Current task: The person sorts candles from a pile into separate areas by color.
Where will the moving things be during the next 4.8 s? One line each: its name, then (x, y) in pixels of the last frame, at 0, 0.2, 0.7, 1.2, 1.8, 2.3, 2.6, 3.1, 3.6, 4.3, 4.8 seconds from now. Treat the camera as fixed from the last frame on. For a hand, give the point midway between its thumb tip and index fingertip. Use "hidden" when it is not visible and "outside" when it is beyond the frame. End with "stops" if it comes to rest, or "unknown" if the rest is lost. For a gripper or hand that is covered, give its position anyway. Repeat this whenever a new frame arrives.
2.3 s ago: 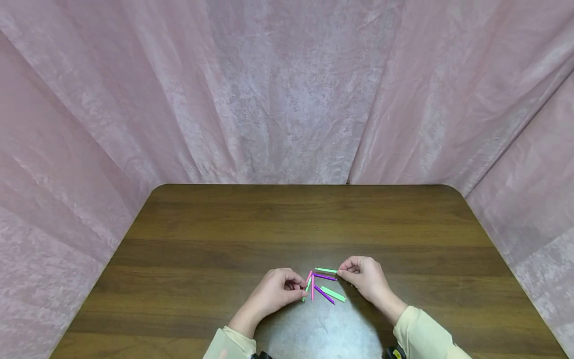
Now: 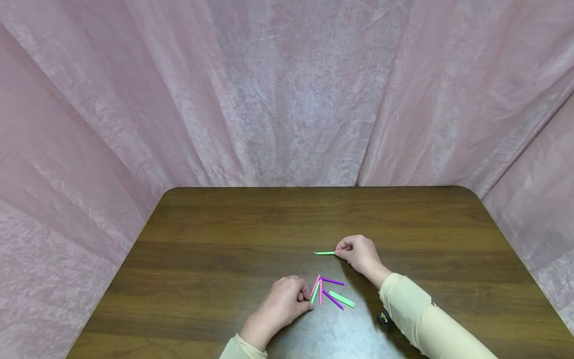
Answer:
green candle: (315, 292) (315, 292) (315, 292) (316, 292) (316, 291) (316, 294) (315, 293) (314, 293) (305, 284) (304, 280) (306, 273)
left hand: (307, 302) (307, 303) (307, 305) (308, 305) (307, 305) (295, 301) (305, 303) (296, 304) (295, 300) (295, 290) (298, 285)
right hand: (334, 253) (333, 253) (334, 253) (336, 251) (342, 254) (345, 256) stops

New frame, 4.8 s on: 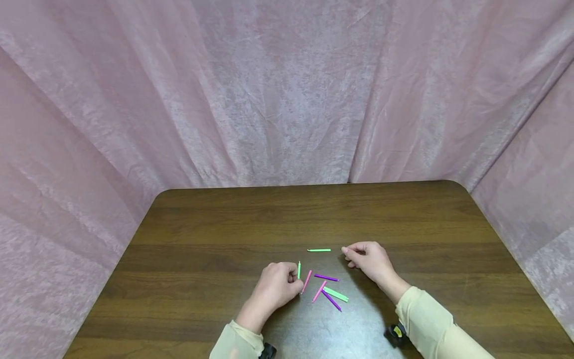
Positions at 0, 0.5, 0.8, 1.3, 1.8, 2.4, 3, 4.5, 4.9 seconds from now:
green candle: (299, 270) (303, 269) (307, 265) (310, 258) (313, 256) (316, 252) (320, 254) stops
left hand: (292, 283) (293, 281) (302, 274) (305, 265) (306, 261) (307, 256) stops
right hand: (341, 251) (342, 251) (344, 254) (345, 262) (344, 271) (341, 282) (340, 289) (341, 296) unknown

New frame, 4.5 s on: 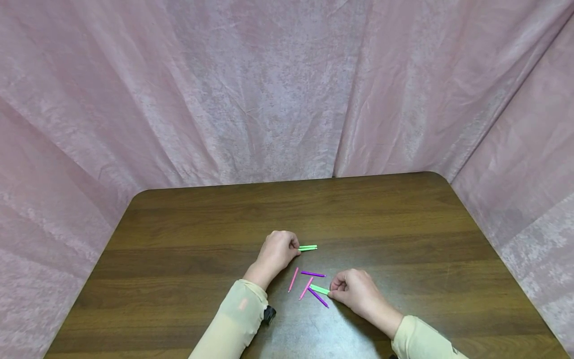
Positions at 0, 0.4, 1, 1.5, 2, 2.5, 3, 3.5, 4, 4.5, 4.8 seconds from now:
green candle: (321, 289) (321, 289) (321, 288) (321, 286) (322, 284) (323, 277) (321, 270) (319, 266) (315, 259) (313, 254) (310, 249)
left hand: (296, 251) (295, 250) (294, 249) (293, 252) (299, 263) (302, 274) (306, 279) (309, 282) stops

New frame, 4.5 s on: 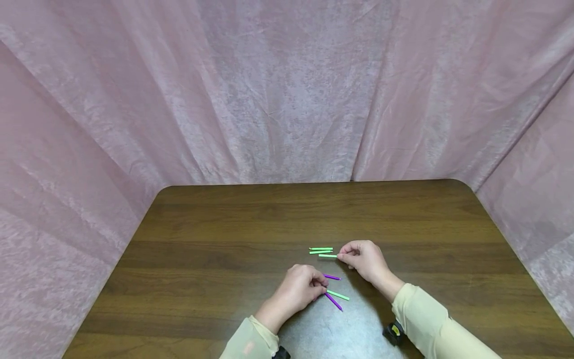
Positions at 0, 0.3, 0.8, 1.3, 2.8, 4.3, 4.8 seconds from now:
green candle: (328, 256) (326, 251) (325, 246) stops
right hand: (337, 256) (335, 251) (333, 246) (329, 244) (329, 244) (334, 247) (338, 252)

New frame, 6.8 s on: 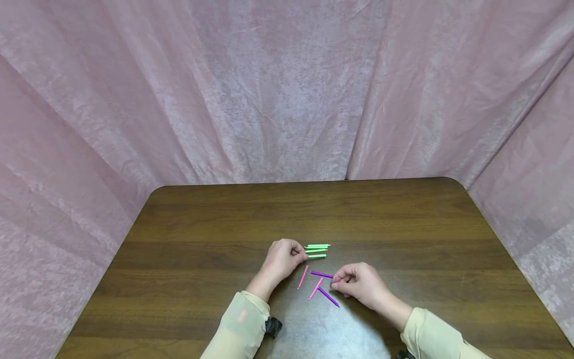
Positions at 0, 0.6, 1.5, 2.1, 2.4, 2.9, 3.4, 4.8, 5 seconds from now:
purple candle: (328, 297) (328, 297) (326, 294) (325, 296) (325, 296) (324, 296) (326, 293) (337, 286) (339, 283)
left hand: (304, 256) (304, 252) (304, 253) (303, 253) (303, 253) (303, 252) (303, 252) (302, 265) (304, 268)
right hand: (329, 284) (328, 291) (329, 301) (331, 302) (331, 301) (332, 300) (332, 296) (344, 287) (346, 284)

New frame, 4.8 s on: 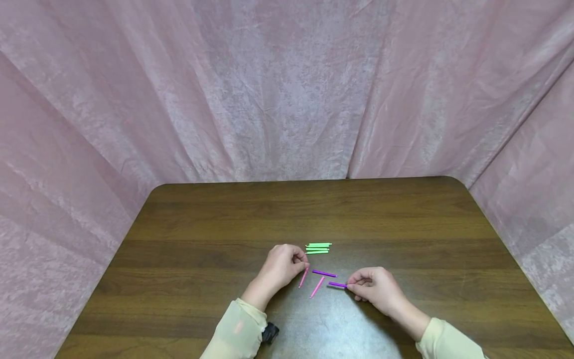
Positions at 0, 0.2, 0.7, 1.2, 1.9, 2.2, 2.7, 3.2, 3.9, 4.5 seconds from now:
purple candle: (338, 285) (341, 282) (347, 274) (348, 269) (350, 264) stops
left hand: (304, 264) (305, 267) (309, 272) (310, 275) (310, 276) (310, 276) (310, 275) (310, 273) stops
right hand: (345, 286) (347, 283) (353, 274) (355, 268) (357, 262) (357, 262) (358, 261) (358, 261) (359, 261) (358, 266)

